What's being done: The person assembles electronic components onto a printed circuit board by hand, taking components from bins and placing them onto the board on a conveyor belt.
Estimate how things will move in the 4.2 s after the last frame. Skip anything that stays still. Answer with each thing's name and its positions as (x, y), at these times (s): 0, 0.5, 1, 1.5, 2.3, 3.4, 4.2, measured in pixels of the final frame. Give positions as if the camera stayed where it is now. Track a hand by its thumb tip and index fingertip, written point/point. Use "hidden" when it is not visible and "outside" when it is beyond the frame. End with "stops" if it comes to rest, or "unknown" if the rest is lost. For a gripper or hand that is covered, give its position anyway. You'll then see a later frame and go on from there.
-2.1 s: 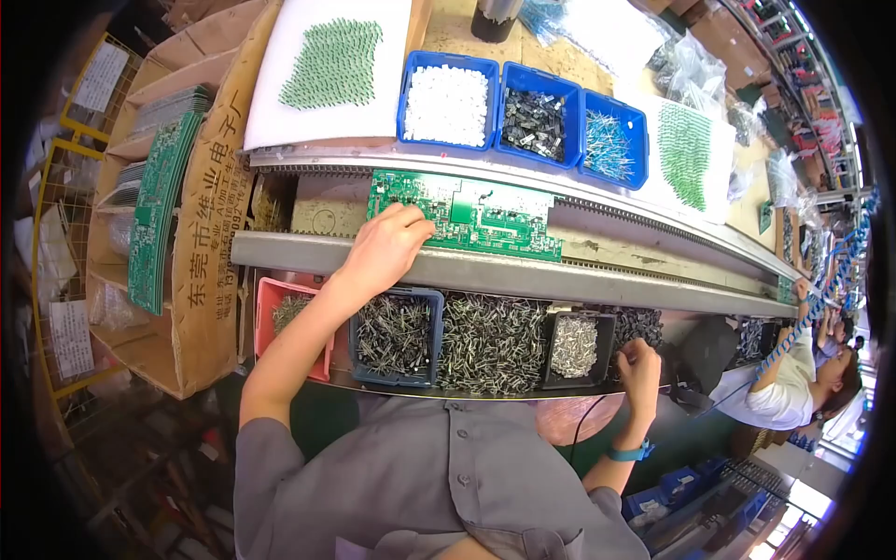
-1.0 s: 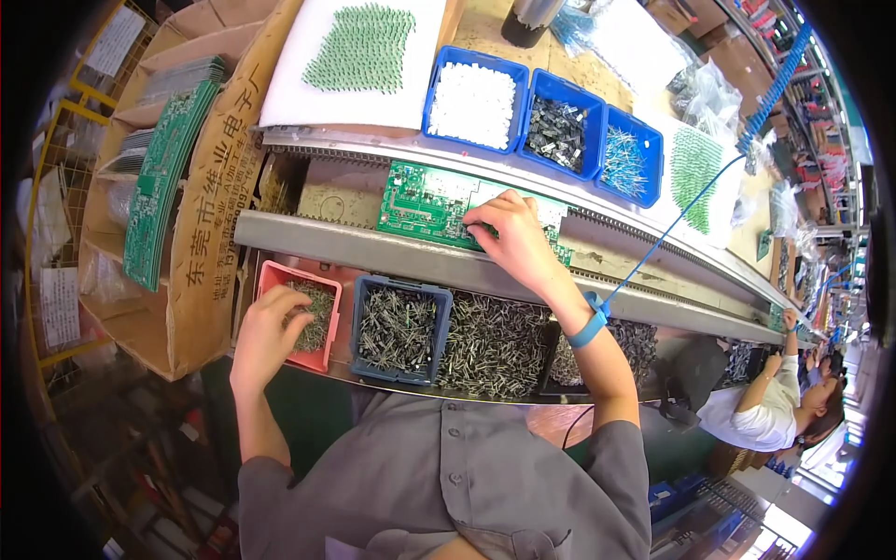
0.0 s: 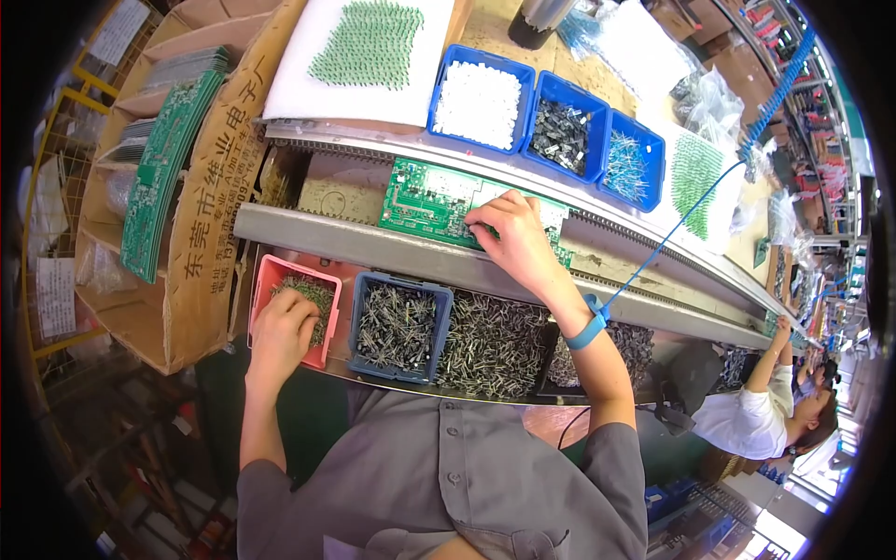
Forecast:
left hand: (313, 321)/(311, 312) (297, 308)/(294, 301) (311, 314)/(311, 301) (297, 303)/(297, 294) (291, 298)/(294, 289) (528, 251)/(529, 249) (532, 256)/(534, 252)
right hand: (477, 229)/(472, 225) (475, 229)/(469, 226) (473, 230)/(465, 227) (472, 231)/(465, 228) (631, 339)/(639, 330) (608, 366)/(612, 359) (635, 354)/(637, 344)

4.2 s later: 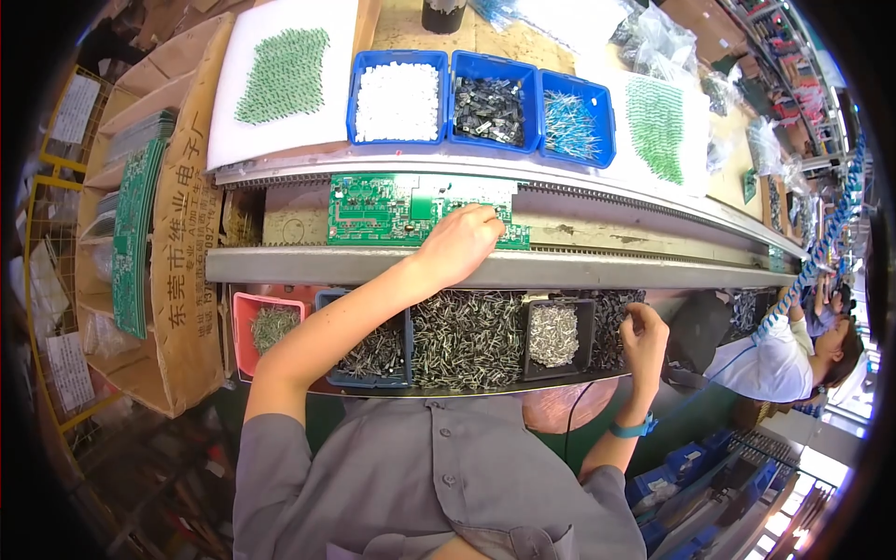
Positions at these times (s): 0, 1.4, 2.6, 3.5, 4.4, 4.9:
green printed circuit board: (426, 210) (426, 210) (426, 210) (426, 210) (433, 209) (635, 226)
green printed circuit board: (133, 235) (133, 235) (133, 225) (133, 222) (130, 190) (363, 218)
left hand: (492, 239)/(493, 235) (245, 166)/(242, 157) (126, 247)/(110, 242) (134, 247)/(116, 241) (136, 256)/(108, 233) (348, 271)/(347, 209)
right hand: (629, 319)/(629, 308) (522, 230)/(517, 224) (522, 232)/(514, 230) (518, 237)/(513, 230) (352, 237)/(338, 224) (600, 247)/(583, 231)

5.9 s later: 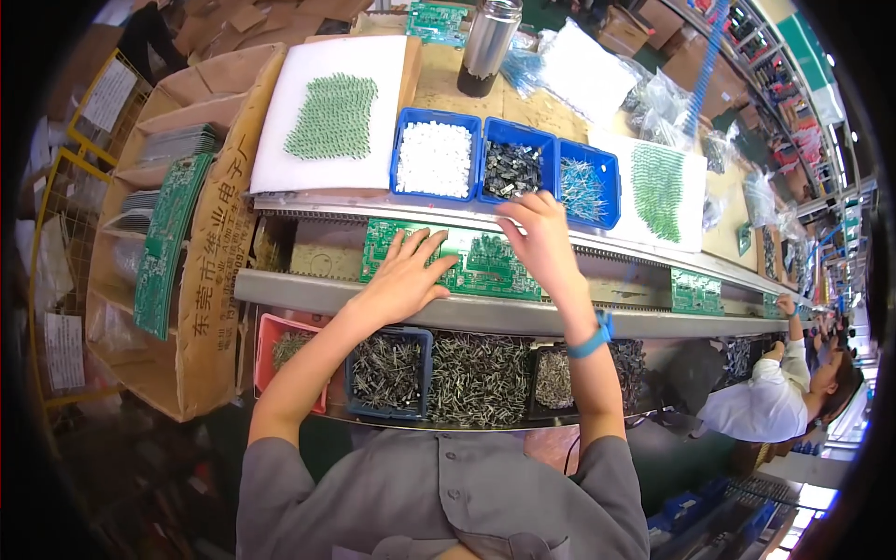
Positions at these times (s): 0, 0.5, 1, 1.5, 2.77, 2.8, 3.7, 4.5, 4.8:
right hand: (500, 224)/(499, 215) (447, 180)/(456, 173) (482, 185)/(482, 169) (503, 245)/(499, 239) (473, 247)/(468, 242) (473, 246)/(468, 240) (516, 180)/(507, 171) (529, 170)/(523, 161) (511, 188)/(503, 179)

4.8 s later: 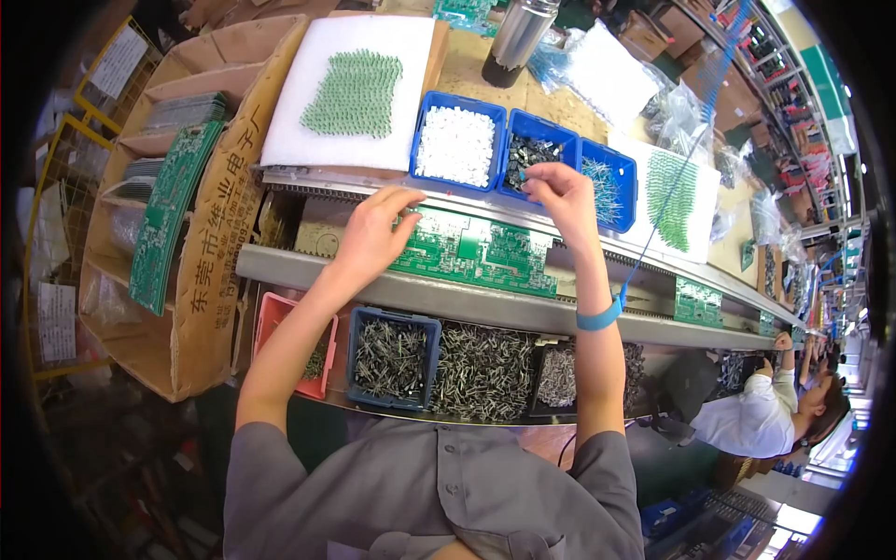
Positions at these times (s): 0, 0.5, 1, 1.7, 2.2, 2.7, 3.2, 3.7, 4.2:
left hand: (416, 219)/(419, 197) (461, 261)/(460, 252) (460, 262)/(464, 257) (441, 248)/(442, 241) (438, 245)/(441, 238) (423, 232)/(430, 226) (389, 211)/(393, 204) unknown
right hand: (531, 182)/(523, 172) (475, 267)/(472, 257) (480, 281)/(469, 269) (502, 231)/(503, 229) (496, 233)/(496, 231) stops

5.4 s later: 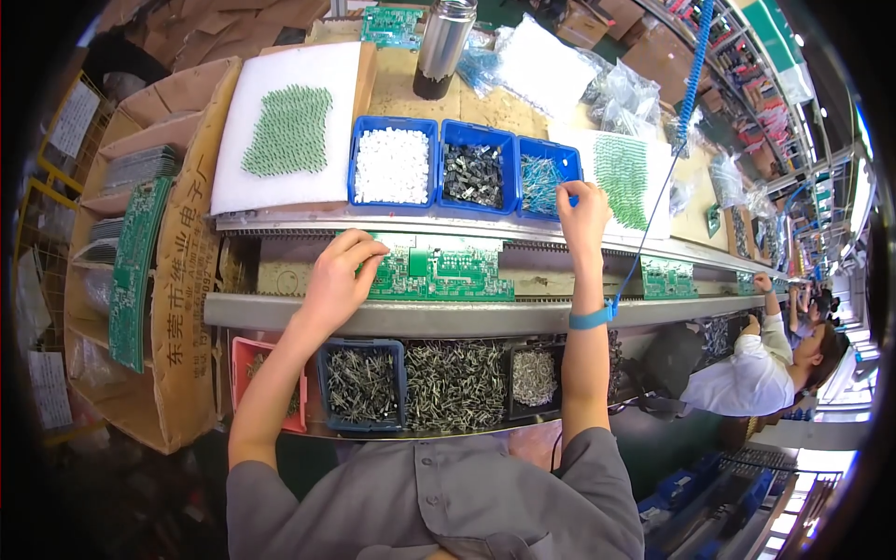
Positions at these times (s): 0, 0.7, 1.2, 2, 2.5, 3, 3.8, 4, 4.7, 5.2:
left hand: (376, 260)/(380, 251) (431, 270)/(437, 260) (384, 256)/(390, 249) (342, 233)/(346, 224) (349, 233)/(348, 225) (348, 232)/(348, 225) (349, 234)/(348, 230) (350, 235)/(350, 232) (317, 185)/(315, 182) (295, 168)/(296, 160)
right hand: (558, 190)/(560, 194) (447, 271)/(445, 267) (470, 282)/(473, 282) (466, 279)/(467, 281) (480, 272)/(474, 267) (484, 272)/(480, 267) (495, 256)/(489, 241) (491, 254)/(485, 243) (455, 239)/(453, 230) (453, 239)/(451, 231)

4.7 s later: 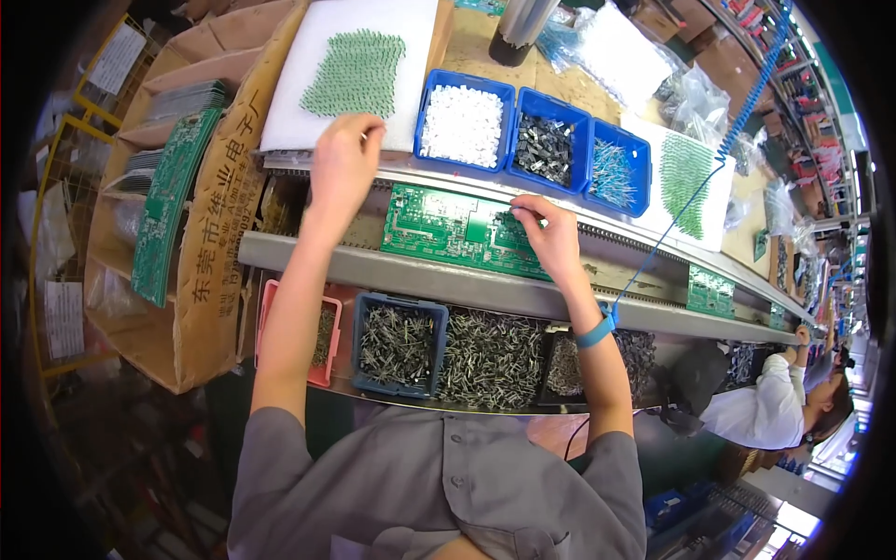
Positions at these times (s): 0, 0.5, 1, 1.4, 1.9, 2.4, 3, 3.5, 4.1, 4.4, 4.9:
left hand: (380, 133)/(379, 129) (357, 113)/(359, 105) (349, 116)/(351, 108) (340, 116)/(341, 109) (366, 124)/(367, 115) (354, 123)/(358, 115) (441, 227)/(445, 222) (470, 245)/(470, 240) (473, 244)/(471, 238) (475, 250)/(475, 243) (475, 362)/(482, 354)
right hand: (516, 210)/(514, 201) (513, 210)/(512, 201) (513, 215)/(509, 210) (510, 215)/(507, 212) (521, 223)/(516, 212) (620, 239)/(620, 232) (671, 230)/(676, 224) (676, 226)/(677, 230) (658, 236)/(659, 236) (597, 259)/(598, 255) (575, 264)/(575, 260)

